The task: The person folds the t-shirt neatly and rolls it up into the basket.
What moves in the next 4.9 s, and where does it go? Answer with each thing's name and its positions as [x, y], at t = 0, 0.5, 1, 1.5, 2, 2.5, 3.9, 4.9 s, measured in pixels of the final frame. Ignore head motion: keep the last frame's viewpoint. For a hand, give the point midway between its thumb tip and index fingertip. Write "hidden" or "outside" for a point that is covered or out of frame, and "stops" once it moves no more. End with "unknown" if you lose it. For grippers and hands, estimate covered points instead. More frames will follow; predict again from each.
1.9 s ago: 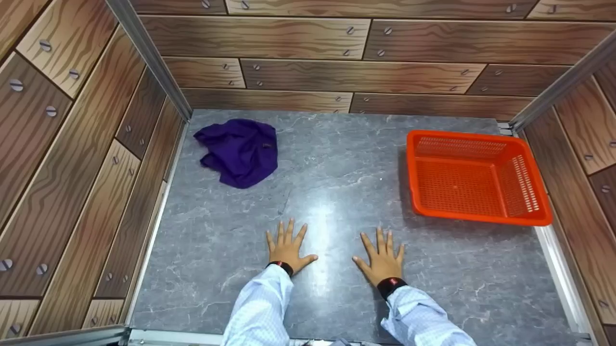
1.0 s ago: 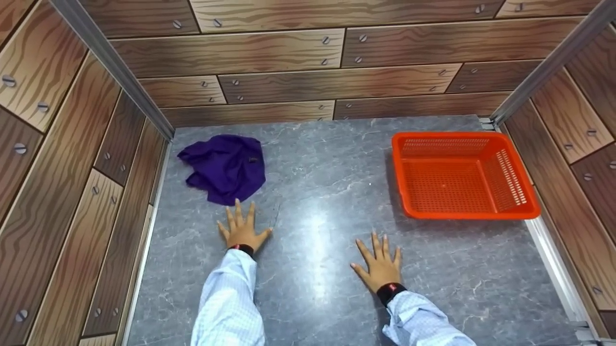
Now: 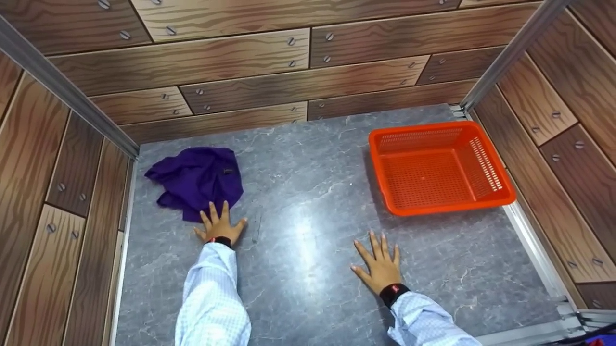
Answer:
purple t-shirt: [199, 181] [202, 182] [211, 190] [231, 199] [256, 206] [276, 214] [296, 223] [297, 225]
left hand: [247, 214] [259, 220] [275, 229] [296, 240] [316, 254] [333, 272] [276, 232] [282, 238]
right hand: [361, 257] [362, 257] [357, 252] [350, 246] [337, 241] [319, 239] [337, 247] [341, 236]

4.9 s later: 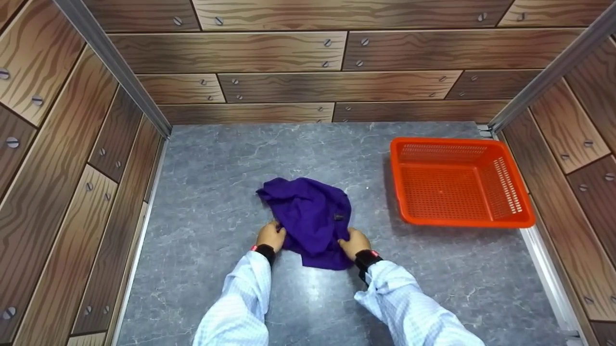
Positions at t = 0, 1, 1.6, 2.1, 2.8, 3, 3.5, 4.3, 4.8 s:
left hand: [293, 230] [281, 213] [275, 198] [257, 195] [255, 255] [256, 252] [273, 207] [282, 217] [296, 204]
right hand: [351, 237] [365, 228] [374, 223] [375, 223] [372, 232] [368, 239] [364, 229] [359, 222] [345, 226]

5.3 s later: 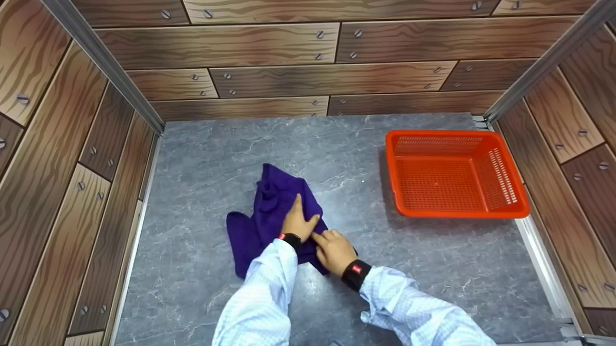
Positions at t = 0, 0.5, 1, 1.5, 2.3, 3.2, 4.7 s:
purple t-shirt: [276, 217] [278, 219] [277, 220] [277, 221] [287, 224] [291, 228] [291, 231]
right hand: [323, 242] [339, 216] unknown

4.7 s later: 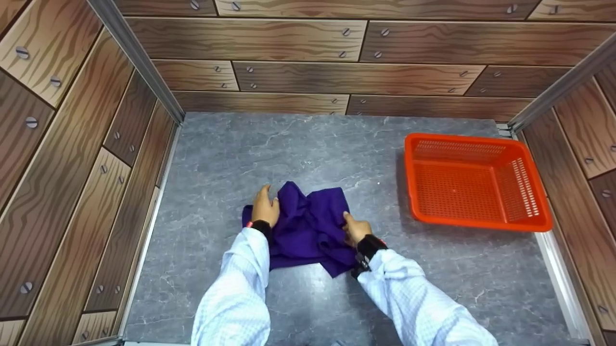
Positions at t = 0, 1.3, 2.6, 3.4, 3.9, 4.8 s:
purple t-shirt: [303, 228] [307, 228] [310, 236] [311, 234] [309, 235] [312, 206]
left hand: [284, 195] [308, 194] [329, 202] [299, 213] [292, 220] [261, 164]
right hand: [351, 223] [350, 214] [335, 222] [356, 228] [367, 226] [392, 157]

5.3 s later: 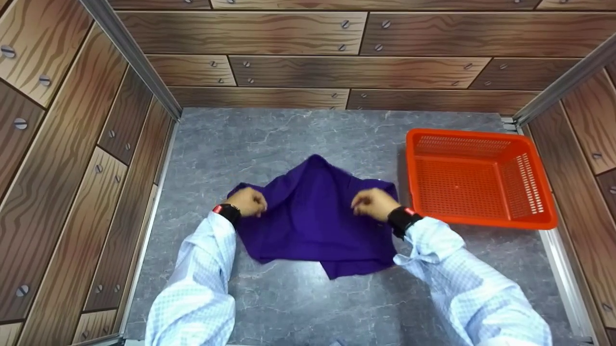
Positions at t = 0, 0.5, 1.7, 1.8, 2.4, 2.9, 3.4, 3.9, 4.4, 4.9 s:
purple t-shirt: [315, 215] hidden [313, 190] [313, 191] [313, 191] [310, 192] [310, 193] [310, 195] [310, 199] [310, 202]

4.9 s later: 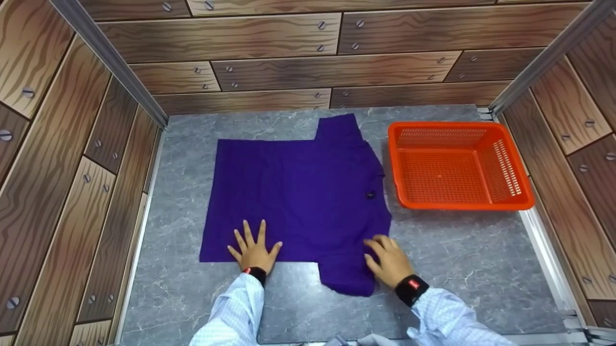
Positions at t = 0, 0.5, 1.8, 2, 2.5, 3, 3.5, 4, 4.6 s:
purple t-shirt: [299, 199] [300, 192] [304, 197] [304, 197] [303, 197] [304, 198] [300, 201] [299, 188] [299, 182]
left hand: [283, 235] [288, 227] [232, 243] [224, 248] [229, 259] [226, 262] [221, 262] [218, 225] [221, 206]
right hand: [371, 253] [363, 230] [399, 244] [392, 251] [379, 275] [379, 285] [389, 275] [389, 214] [373, 174]

